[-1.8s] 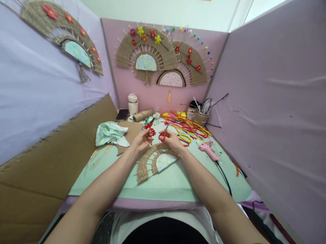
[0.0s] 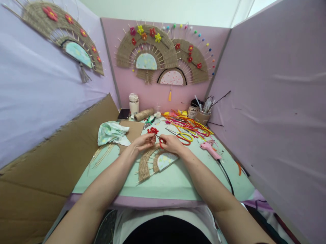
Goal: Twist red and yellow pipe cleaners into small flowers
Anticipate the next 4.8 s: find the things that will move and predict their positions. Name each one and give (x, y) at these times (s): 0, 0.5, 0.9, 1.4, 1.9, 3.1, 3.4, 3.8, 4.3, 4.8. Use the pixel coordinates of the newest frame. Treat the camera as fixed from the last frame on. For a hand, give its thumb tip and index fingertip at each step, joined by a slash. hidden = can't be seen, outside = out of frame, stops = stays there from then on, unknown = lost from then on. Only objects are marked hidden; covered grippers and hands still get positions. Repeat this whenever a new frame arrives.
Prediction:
red pipe cleaner flower: (154, 131) (155, 131) (148, 127) (165, 138) (167, 139) (171, 146) (173, 149) (160, 134) stops
red-handled scissors: (160, 141) (161, 140) (170, 135) (168, 133) (170, 133) (171, 134) (172, 133) (173, 133) hidden hidden
left hand: (154, 135)/(153, 134) (154, 134)/(154, 133) (148, 129)/(147, 128) (164, 142)/(165, 139) (166, 142)/(166, 141) (171, 148)/(172, 149) (173, 150)/(173, 149) (161, 135)/(162, 135) (155, 133)/(157, 134) (158, 136)/(159, 136)
right hand: (157, 145)/(161, 142) (158, 144)/(161, 142) (166, 139)/(171, 135) (163, 134)/(166, 134) (165, 135)/(166, 135) (167, 133)/(169, 136) (168, 134)/(169, 135) (174, 135)/(174, 131) (165, 131)/(163, 133) (161, 136)/(159, 136)

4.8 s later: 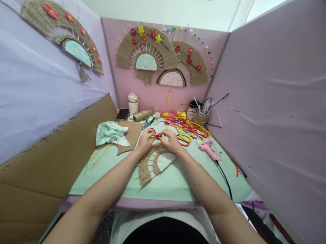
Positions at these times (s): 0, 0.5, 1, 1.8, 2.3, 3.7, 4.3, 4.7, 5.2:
red pipe cleaner flower: (157, 136) (158, 136) (158, 135) (160, 131) stops
yellow pipe cleaner: hidden hidden hidden hidden hidden hidden hidden (199, 115) (196, 94)
left hand: (157, 137)/(158, 137) (157, 135)/(158, 135) (157, 134)/(156, 135) (149, 132)/(150, 129) (146, 132)/(147, 129) (151, 132)/(150, 137) (152, 133)/(150, 138) (148, 130)/(147, 135) (142, 127)/(142, 130)
right hand: (160, 137)/(159, 136) (159, 136)/(159, 137) (162, 134)/(160, 135) (162, 131)/(162, 133) (162, 130)/(161, 131) (203, 125)/(203, 124) (205, 128)/(206, 127) (210, 113)/(210, 113) (207, 104)/(207, 106)

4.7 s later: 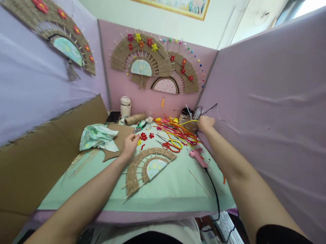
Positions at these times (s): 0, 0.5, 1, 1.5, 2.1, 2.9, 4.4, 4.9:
yellow pipe cleaner: (190, 122) (188, 102) (135, 148) (124, 171) (127, 172) (131, 164) (154, 149) (154, 148)
left hand: (139, 136)/(138, 140) (132, 132)/(133, 135) (125, 123)/(131, 125) (142, 139)/(144, 137) (148, 143)/(150, 142) (151, 142)/(147, 142) (154, 148)/(155, 149) (152, 148)/(153, 153)
right hand: (200, 121)/(201, 121) (198, 113)/(198, 114) (137, 163)/(140, 164) (150, 145)/(148, 145) (151, 147)/(146, 146) (153, 143)/(151, 141) (154, 145)/(155, 146) (154, 146)/(154, 148)

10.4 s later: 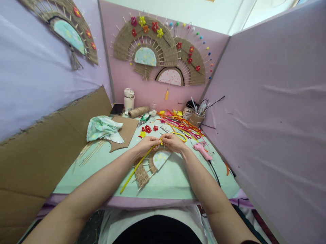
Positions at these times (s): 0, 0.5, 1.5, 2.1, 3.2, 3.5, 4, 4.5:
yellow pipe cleaner: (141, 162) (141, 162) (140, 158) (142, 157) (154, 160) (155, 158) (166, 157) (170, 157)
left hand: (163, 141)/(161, 144) (163, 141)/(161, 144) (160, 139)/(158, 141) (159, 137)/(158, 138) (156, 132)/(154, 134) (155, 133)/(154, 135) (157, 133)/(156, 132) (156, 132)/(155, 132)

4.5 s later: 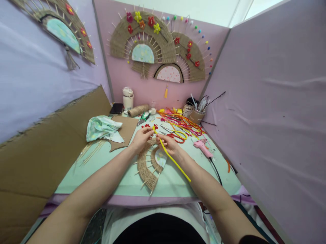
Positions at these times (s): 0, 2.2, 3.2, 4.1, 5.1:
yellow pipe cleaner: (170, 155) (148, 142) (145, 150) (142, 149) (142, 148)
left hand: (156, 131)/(154, 130) (155, 116)/(153, 120) (152, 128)/(151, 131) stops

